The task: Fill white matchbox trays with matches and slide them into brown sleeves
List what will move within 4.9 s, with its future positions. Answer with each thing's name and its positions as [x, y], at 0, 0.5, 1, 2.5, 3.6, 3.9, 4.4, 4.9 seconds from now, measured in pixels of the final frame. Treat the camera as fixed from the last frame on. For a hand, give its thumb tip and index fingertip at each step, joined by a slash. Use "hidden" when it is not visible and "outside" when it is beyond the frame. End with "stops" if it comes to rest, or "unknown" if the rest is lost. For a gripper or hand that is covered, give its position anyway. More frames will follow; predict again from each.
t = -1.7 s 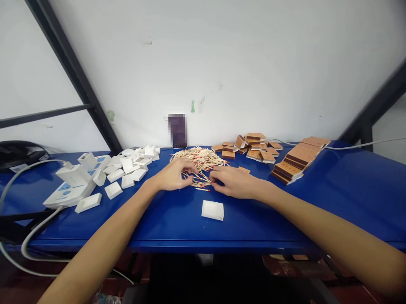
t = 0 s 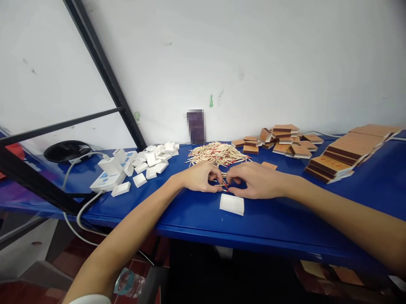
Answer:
left hand: [221, 191]/[221, 187] [223, 186]/[223, 182] [209, 165]/[206, 170] [223, 184]/[223, 184] [214, 162]/[200, 167] [212, 166]/[204, 172] [215, 169]/[206, 175] [215, 175]/[215, 177]
right hand: [231, 189]/[233, 189] [236, 184]/[234, 188] [227, 183]/[221, 189] [239, 171]/[234, 172] [229, 185]/[231, 187] [229, 181]/[226, 183] [229, 180]/[229, 184] [226, 183]/[229, 184]

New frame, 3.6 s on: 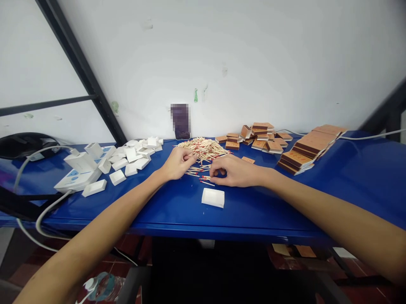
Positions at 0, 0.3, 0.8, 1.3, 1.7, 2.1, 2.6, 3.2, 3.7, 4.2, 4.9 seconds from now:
small bunch of red-tipped matches: [206, 180] [207, 179] [208, 180] [207, 179] [207, 180] [207, 180] [207, 180] [207, 180] [208, 180] [215, 179] [213, 184]
left hand: [197, 158]/[183, 162] [195, 162]/[187, 167] [198, 165]/[189, 171] [198, 170]/[198, 172] [198, 171]/[197, 173] [200, 170]/[197, 174] [200, 171]/[196, 174] [200, 175]/[195, 176] [199, 177]/[197, 174] [208, 183]/[198, 175] [198, 167]/[196, 170]
right hand: [212, 180]/[213, 182] [211, 176]/[209, 179] [212, 175]/[211, 179] [208, 178]/[211, 179] [210, 182]/[213, 183] [212, 181]/[213, 183] [212, 178]/[212, 180] [212, 177]/[213, 179] [210, 181]/[216, 181] [221, 181]/[224, 180] [211, 177]/[213, 179]

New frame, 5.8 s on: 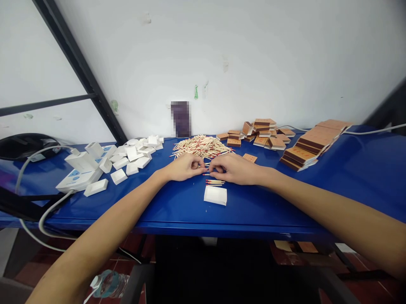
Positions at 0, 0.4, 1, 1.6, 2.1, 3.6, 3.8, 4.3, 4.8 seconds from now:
left hand: [205, 172]/[203, 173] [196, 173]/[200, 173] [189, 174]/[191, 176] [199, 176]/[195, 175] [203, 180]/[192, 179] [209, 172]/[206, 173] [203, 171]/[202, 173] [204, 171]/[204, 172] [201, 177]/[212, 174]
right hand: [213, 175]/[212, 175] [211, 175]/[210, 174] [212, 175]/[217, 176] [211, 177]/[214, 178] [211, 176]/[215, 178] [215, 177]/[221, 178] [218, 175]/[222, 179] [225, 169]/[215, 172] [229, 177]/[226, 178]

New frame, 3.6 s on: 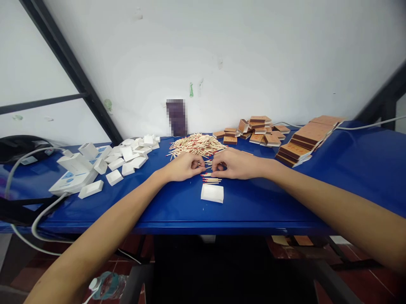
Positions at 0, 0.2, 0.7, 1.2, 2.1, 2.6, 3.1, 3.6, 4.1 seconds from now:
small bunch of red-tipped matches: [212, 180] [212, 180] [212, 180] [212, 180] [212, 180] [210, 177] [207, 172] [207, 170] [209, 168]
left hand: [206, 170]/[202, 172] [200, 170]/[199, 172] [200, 170]/[201, 171] [197, 175]/[208, 172] [199, 177]/[211, 174] [206, 177]/[205, 176] [208, 176]/[204, 173] [206, 173]/[202, 172] [205, 171]/[201, 171]
right hand: [211, 175]/[217, 176] [214, 174]/[219, 177] [221, 167]/[212, 170] [225, 175]/[223, 176] [216, 173]/[223, 173] [210, 183]/[214, 174] [208, 175]/[213, 174] [210, 173]/[212, 173] [212, 170]/[213, 170]

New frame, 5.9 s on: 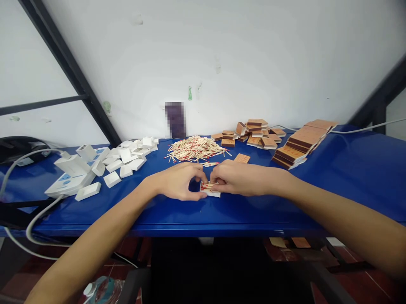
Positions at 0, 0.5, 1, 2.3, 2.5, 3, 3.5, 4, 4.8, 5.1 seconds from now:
few red-tipped matches: [210, 164] [210, 164] [210, 164] [210, 164] [210, 164] [203, 165] [207, 167] [210, 169] [214, 170] [215, 171]
left hand: [206, 197]/[204, 189] [213, 198]/[206, 188] [213, 193]/[214, 186] [202, 167]/[203, 166] [196, 165]/[198, 164] [191, 166]/[196, 166] [196, 168]/[201, 171] [198, 168]/[204, 170] [201, 172]/[206, 172] [202, 172]/[207, 174]
right hand: [209, 191]/[219, 194] [215, 181]/[221, 189] [219, 186]/[221, 188] [216, 164]/[207, 161] [214, 165]/[205, 162] [209, 166]/[208, 167] [208, 166]/[211, 172] [219, 165]/[203, 165] [216, 166]/[207, 172] [220, 166]/[206, 171]

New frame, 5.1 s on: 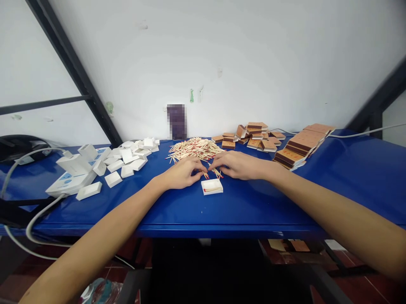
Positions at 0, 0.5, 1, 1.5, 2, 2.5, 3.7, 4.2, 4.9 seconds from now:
few red-tipped matches: [217, 172] [219, 171] [212, 172] [210, 166] [208, 174] [208, 174] [203, 176] [205, 177] [207, 176]
left hand: [203, 174]/[208, 176] [201, 172]/[206, 174] [200, 173]/[201, 175] [197, 178]/[203, 179] [202, 168]/[201, 172] [209, 193]/[207, 187] [196, 173]/[188, 174] [196, 172]/[192, 173] [198, 172]/[196, 172]
right hand: [221, 168]/[207, 173] [226, 172]/[213, 176] [216, 170]/[212, 172] [214, 165]/[214, 167] [208, 166]/[205, 168] [213, 163]/[216, 166] [210, 175]/[207, 175] [212, 177]/[212, 179] [215, 169]/[216, 171]

